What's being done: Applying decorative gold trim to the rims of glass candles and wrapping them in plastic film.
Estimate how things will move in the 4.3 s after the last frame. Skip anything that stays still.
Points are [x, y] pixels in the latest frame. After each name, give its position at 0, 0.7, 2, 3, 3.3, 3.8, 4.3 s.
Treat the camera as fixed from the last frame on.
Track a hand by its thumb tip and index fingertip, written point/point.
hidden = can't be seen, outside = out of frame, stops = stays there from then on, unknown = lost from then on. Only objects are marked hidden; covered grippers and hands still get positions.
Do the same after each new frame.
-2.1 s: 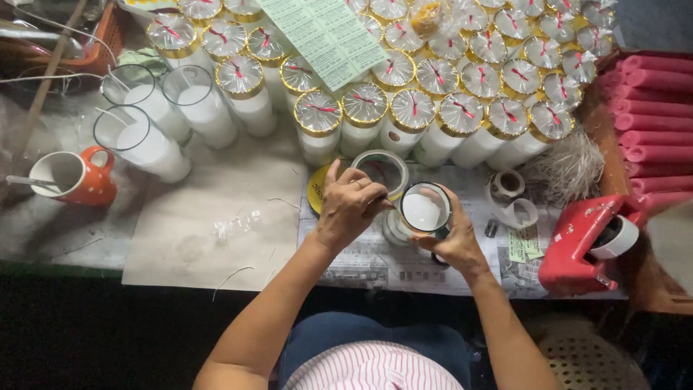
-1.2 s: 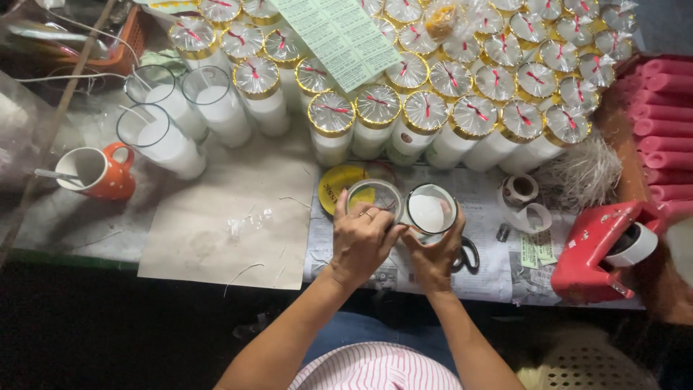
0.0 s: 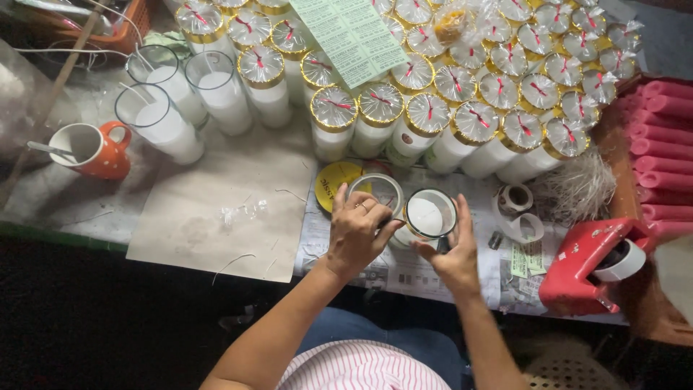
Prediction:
roll of gold tape: [376, 197] [381, 164] [378, 194] [379, 189] [379, 190] [375, 161] [393, 166]
left hand: [403, 223]/[389, 220] [391, 196]/[380, 189] [408, 222]/[395, 219] [405, 217]/[393, 212] [404, 216]/[394, 213] [385, 192]/[376, 186] [399, 194]/[393, 186]
right hand: [414, 248]/[463, 198] [403, 244]/[448, 199] [396, 224]/[456, 194] [425, 240]/[435, 180] [396, 230]/[459, 195] [401, 240]/[445, 192] [412, 244]/[433, 181]

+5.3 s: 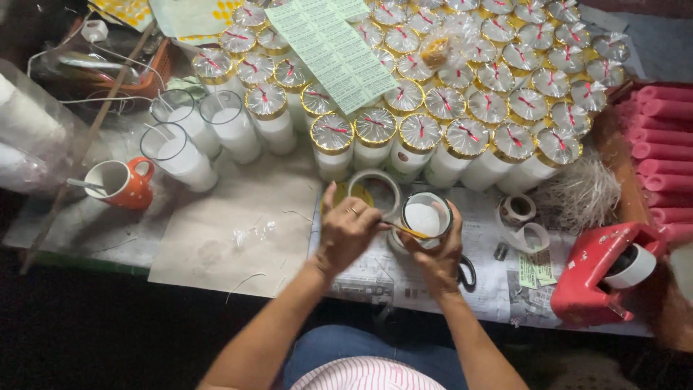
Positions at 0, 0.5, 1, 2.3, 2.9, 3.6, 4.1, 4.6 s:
roll of gold tape: [374, 194] [380, 173] [381, 182] [357, 174] [384, 179] [373, 188] [375, 187] [381, 176]
black-handled scissors: [465, 270] [465, 270] [465, 270] [465, 270] [465, 270] [447, 257] [464, 201] [406, 205]
left hand: [391, 223]/[378, 220] [387, 199]/[381, 191] [390, 207]/[383, 200] [370, 203]/[359, 195] [393, 201]/[385, 195] [392, 206]/[379, 203] [379, 210]/[380, 203] [381, 201]/[383, 202]
right hand: [395, 234]/[443, 201] [406, 256]/[428, 200] [419, 252]/[425, 191] [394, 238]/[430, 193] [402, 251]/[422, 195] [453, 269]/[459, 254] [498, 226]/[485, 184] [429, 203]/[441, 195]

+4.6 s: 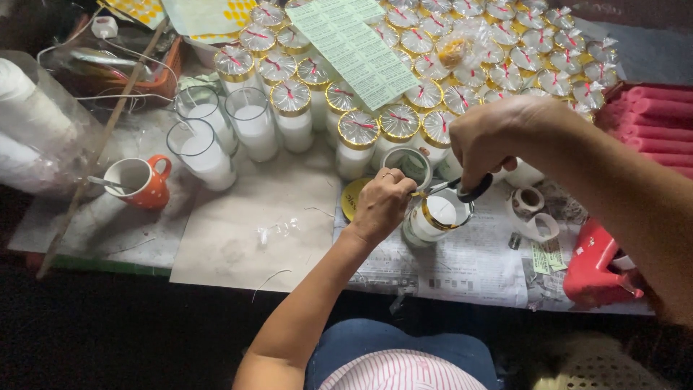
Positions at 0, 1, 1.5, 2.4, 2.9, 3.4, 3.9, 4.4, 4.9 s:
white candle in glass: [436, 216] [436, 216] [441, 210] [448, 204] stops
roll of gold tape: [406, 169] [318, 204] stops
black-handled scissors: [463, 186] [484, 214] [474, 230] stops
left hand: [407, 193]/[409, 193] [333, 224]/[333, 207] [436, 237]/[421, 187] [453, 236]/[411, 181] [422, 237]/[384, 189] [405, 231]/[372, 188] [393, 233]/[364, 192] [441, 234]/[431, 213] [461, 232]/[456, 233]
right hand: [471, 188]/[482, 180] [489, 224]/[489, 213] [424, 263]/[453, 222] [618, 256]/[622, 246] [617, 270]/[623, 277] [626, 308]/[627, 310] [553, 298]/[554, 299] [473, 223]/[470, 238] [505, 228]/[485, 224]

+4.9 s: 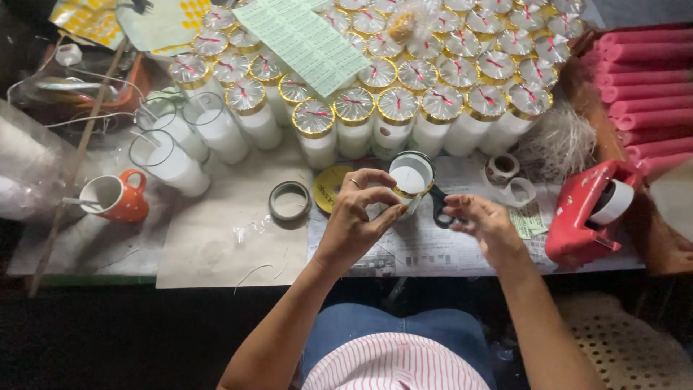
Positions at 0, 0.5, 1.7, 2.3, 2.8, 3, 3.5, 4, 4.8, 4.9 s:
left hand: [403, 207]/[399, 209] [400, 210]/[396, 210] [392, 187]/[387, 182] [390, 177]/[385, 176] [383, 190]/[383, 189] [398, 192]/[404, 185] [404, 198]/[398, 189] [428, 194]/[421, 186] [387, 200]/[381, 178] [388, 203]/[380, 180]
right hand: [465, 199]/[449, 198] [437, 217]/[434, 215] [424, 196]/[432, 192] [434, 191]/[437, 185] [431, 203]/[428, 196] [420, 197]/[416, 188] [412, 198]/[425, 198] [637, 211]/[651, 198] [623, 262]/[625, 261] [604, 272]/[606, 275]

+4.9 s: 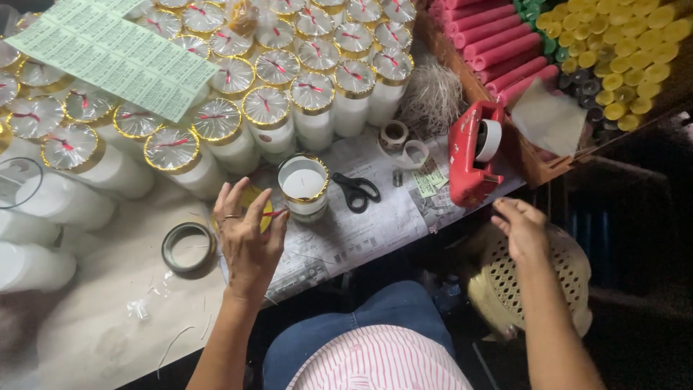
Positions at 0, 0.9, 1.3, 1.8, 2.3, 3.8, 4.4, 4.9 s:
left hand: [287, 212]/[269, 192] [334, 211]/[268, 167] [301, 216]/[295, 212] [302, 218]/[303, 217] [289, 208]/[284, 207] [277, 199]/[273, 201] [302, 194]/[294, 196] [312, 190]/[316, 190]
right hand: [497, 200]/[499, 201] [345, 199]/[343, 209] [317, 203]/[327, 212] [361, 209]/[331, 195] [334, 197]/[335, 197] [331, 195]/[329, 194] [314, 196]/[318, 192] [400, 168]/[400, 144]

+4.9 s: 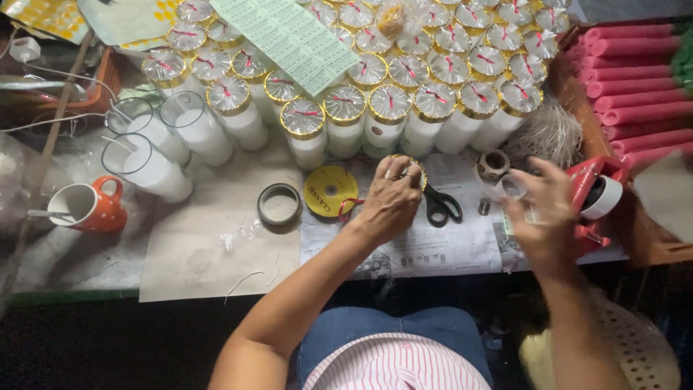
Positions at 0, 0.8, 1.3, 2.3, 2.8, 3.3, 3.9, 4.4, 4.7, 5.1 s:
left hand: [409, 191]/[412, 192] [384, 202]/[380, 192] [367, 204]/[364, 195] [399, 222]/[362, 167] [402, 228]/[400, 229] [410, 225]/[407, 228] [386, 206]/[380, 204] [391, 196]/[385, 192] [389, 189]/[381, 186] [379, 195]/[376, 194]
right hand: [507, 196]/[516, 172] [600, 220]/[598, 225] [582, 268]/[582, 267] [454, 220]/[448, 226] [429, 220]/[428, 229] [444, 238]/[423, 216] [422, 208]/[427, 206] [423, 199]/[426, 196] [427, 196]/[434, 184] [437, 196]/[436, 196]

